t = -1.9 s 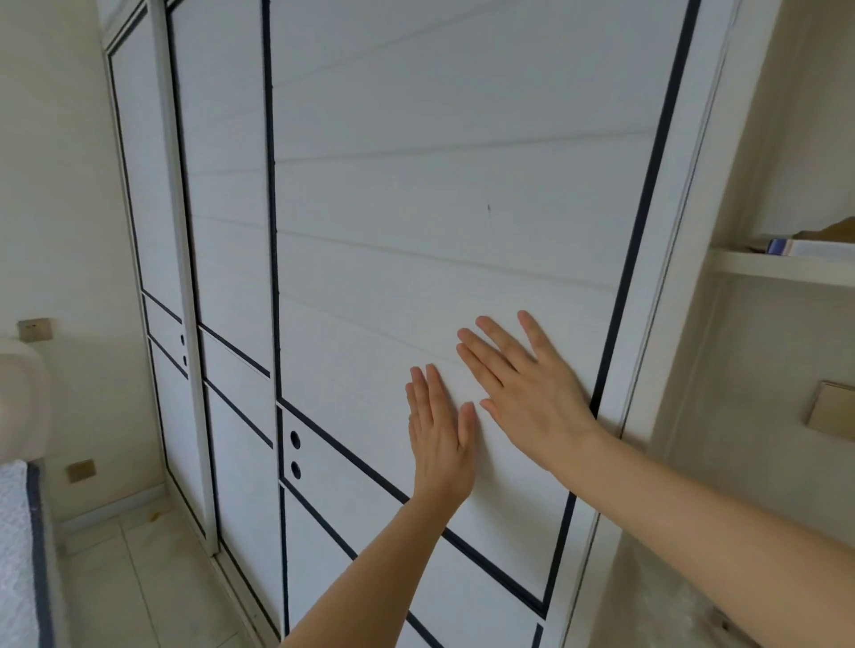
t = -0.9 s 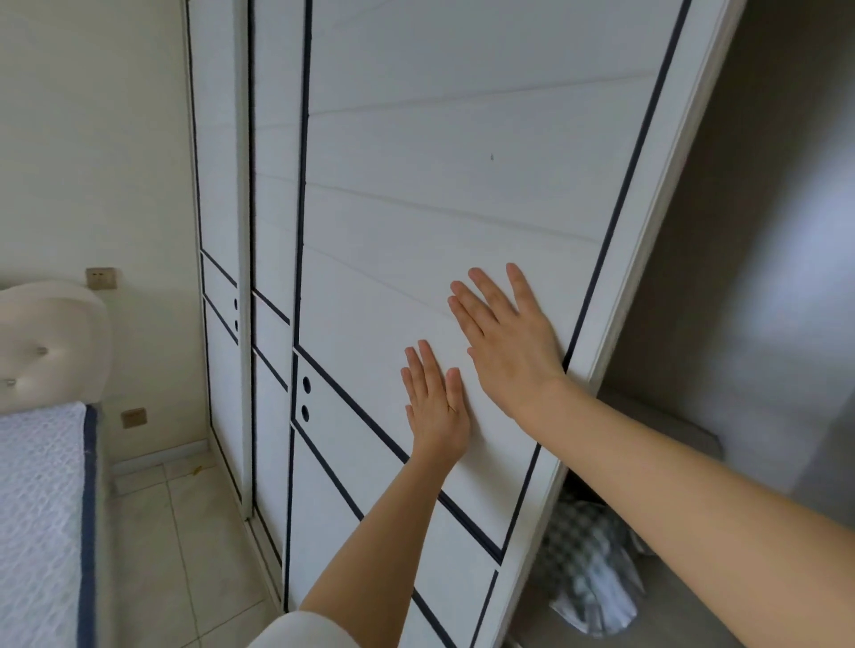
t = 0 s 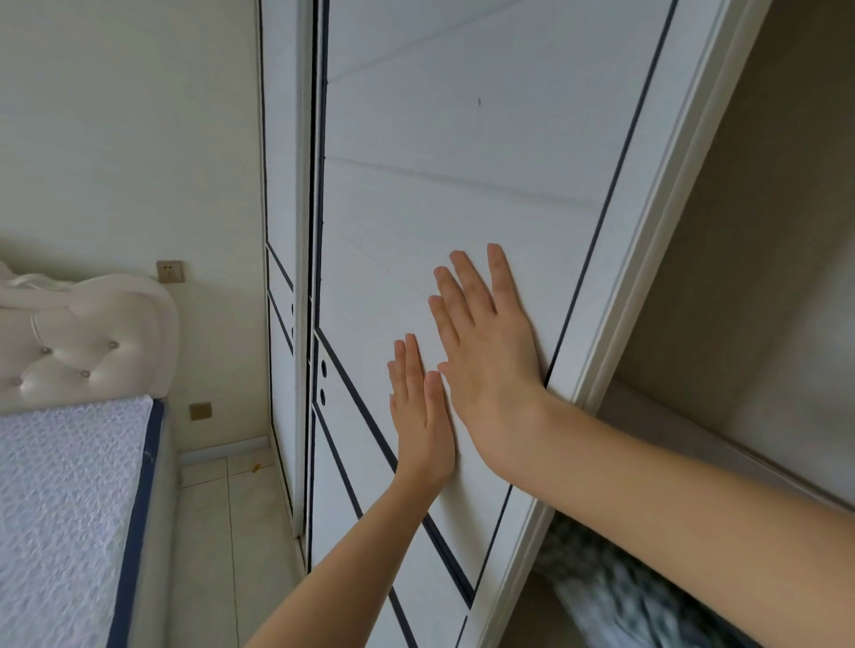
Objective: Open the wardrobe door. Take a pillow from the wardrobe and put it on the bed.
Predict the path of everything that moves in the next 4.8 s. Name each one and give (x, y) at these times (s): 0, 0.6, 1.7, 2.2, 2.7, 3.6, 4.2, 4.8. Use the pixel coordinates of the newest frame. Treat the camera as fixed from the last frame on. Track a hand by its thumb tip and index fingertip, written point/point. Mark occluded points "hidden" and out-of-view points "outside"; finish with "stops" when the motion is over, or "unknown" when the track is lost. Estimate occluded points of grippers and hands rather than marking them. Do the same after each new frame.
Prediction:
white sliding wardrobe door with black trim: (421, 274) (386, 254) (380, 247) (425, 409) stops
gray pillow with blue quilted panel: (695, 441) (695, 441) (695, 441) (695, 441) (695, 441) (695, 441) (701, 482) outside
left hand: (428, 371)/(407, 336) (383, 329)/(370, 300) (364, 311)/(354, 284) (358, 311)/(353, 285) (431, 428)/(450, 413) (631, 527)/(655, 474) (651, 471)/(678, 456) outside
right hand: (433, 363)/(418, 281) (384, 313)/(368, 253) (363, 293)/(354, 240) (352, 303)/(350, 288) (536, 450)/(538, 435) (666, 567)/(717, 518) (733, 553)/(740, 481) outside

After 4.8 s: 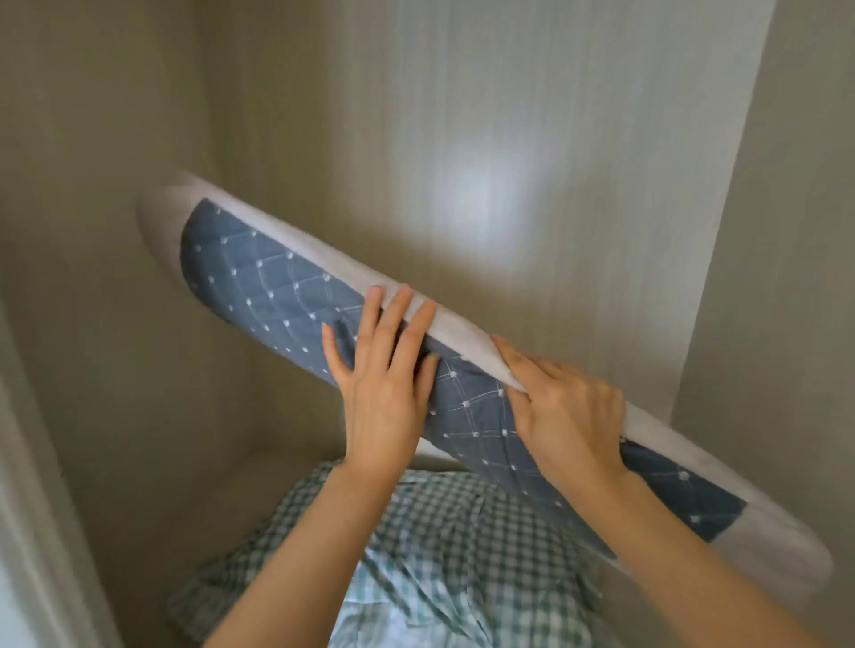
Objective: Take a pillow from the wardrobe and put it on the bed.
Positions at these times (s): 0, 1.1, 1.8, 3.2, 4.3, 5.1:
gray pillow with blue quilted panel: (461, 381) (439, 516) outside outside outside outside
left hand: (430, 346)/(426, 300) (73, 608)/(131, 551) unknown
right hand: (517, 385)/(507, 338) (810, 612)/outside outside/(136, 628) outside outside outside

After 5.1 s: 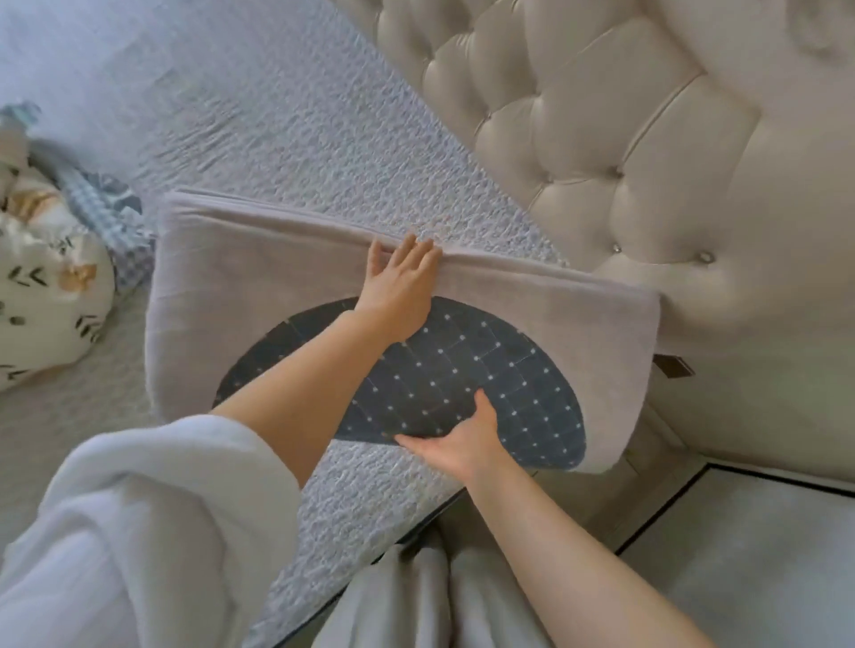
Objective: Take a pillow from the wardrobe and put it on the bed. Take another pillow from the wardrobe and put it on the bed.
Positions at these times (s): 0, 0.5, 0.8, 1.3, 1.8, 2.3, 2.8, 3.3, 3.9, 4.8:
gray pillow with blue quilted panel: (407, 341) (407, 332) (403, 332) (412, 282) (426, 222) (428, 206) (435, 211) (442, 216) (442, 216) hidden
left hand: (419, 282)/(438, 247) (381, 383)/(349, 361) (393, 377)/(366, 415) (400, 315)/(341, 327) (418, 270)/(359, 266) (418, 251)/(369, 255) (438, 314)/(420, 290) (399, 437)/(397, 418) outside unknown
right hand: (468, 379)/(426, 408) (470, 300)/(476, 286) (443, 287)/(455, 247) (453, 244)/(472, 204) (491, 216)/(505, 183) (514, 227)/(518, 197) (500, 259)/(503, 229) (425, 381)/(410, 358) outside outside

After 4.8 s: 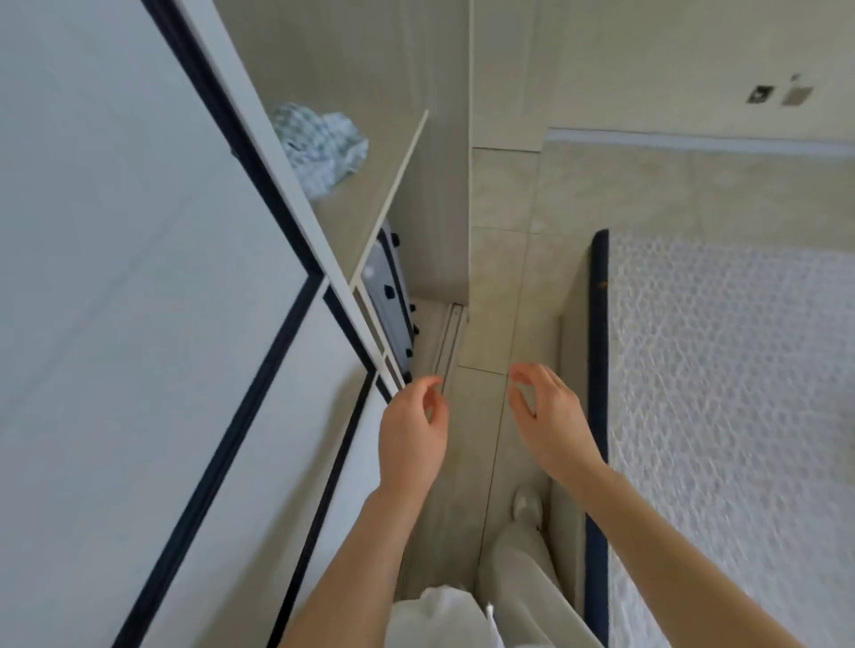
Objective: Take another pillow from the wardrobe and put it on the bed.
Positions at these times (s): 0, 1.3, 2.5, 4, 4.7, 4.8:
floral pillow with green checked back and ruffle: (314, 147) (314, 147) (232, 10) (306, 84) (361, 104) (376, 98)
left hand: (436, 392)/(441, 376) (282, 228)/(229, 192) (219, 164)/(195, 142) (280, 189)/(230, 220) (332, 202)/(345, 273) (346, 191)/(359, 257)
right hand: (513, 387)/(511, 366) (296, 145)/(274, 126) (266, 116)/(221, 85) (275, 122)/(269, 125) (303, 130)/(284, 128) (316, 126)/(295, 124)

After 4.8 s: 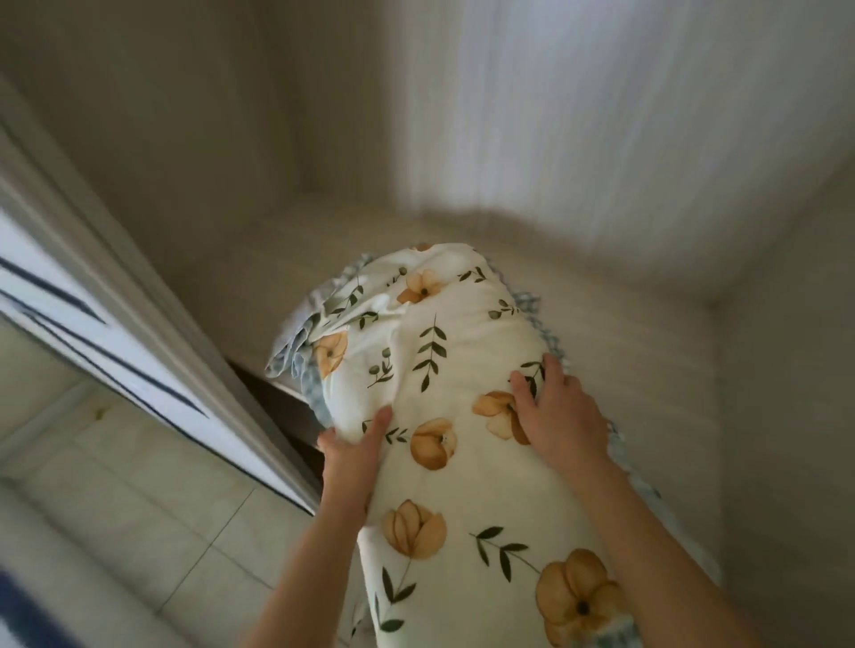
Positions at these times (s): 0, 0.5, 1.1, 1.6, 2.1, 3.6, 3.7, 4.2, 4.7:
floral pillow with green checked back and ruffle: (461, 441) (464, 481) (186, 509) outside outside outside outside outside outside
left hand: (389, 406)/(338, 425) (398, 492)/(323, 460) outside outside outside outside outside outside outside
right hand: (515, 374)/(549, 354) (580, 428)/(586, 437) (380, 483)/(399, 428) outside/(61, 553) outside outside outside outside outside

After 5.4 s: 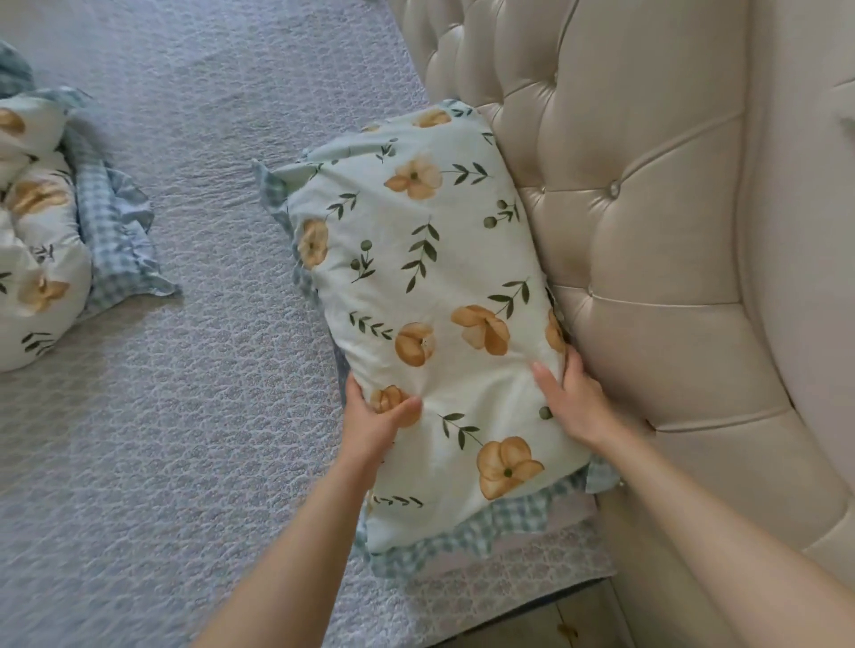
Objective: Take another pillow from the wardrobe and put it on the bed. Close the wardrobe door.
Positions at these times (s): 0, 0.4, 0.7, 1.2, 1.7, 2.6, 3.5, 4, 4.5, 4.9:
floral pillow with green checked back and ruffle: (434, 327) (439, 331) (439, 330) (456, 311) (456, 311) hidden hidden hidden hidden hidden
left hand: (424, 402)/(369, 365) (427, 419)/(376, 382) (413, 425)/(364, 384) (291, 527)/(304, 505) outside unknown
right hand: (531, 360)/(561, 343) (544, 383)/(574, 357) (545, 389)/(572, 360) (387, 479)/(384, 426) outside unknown

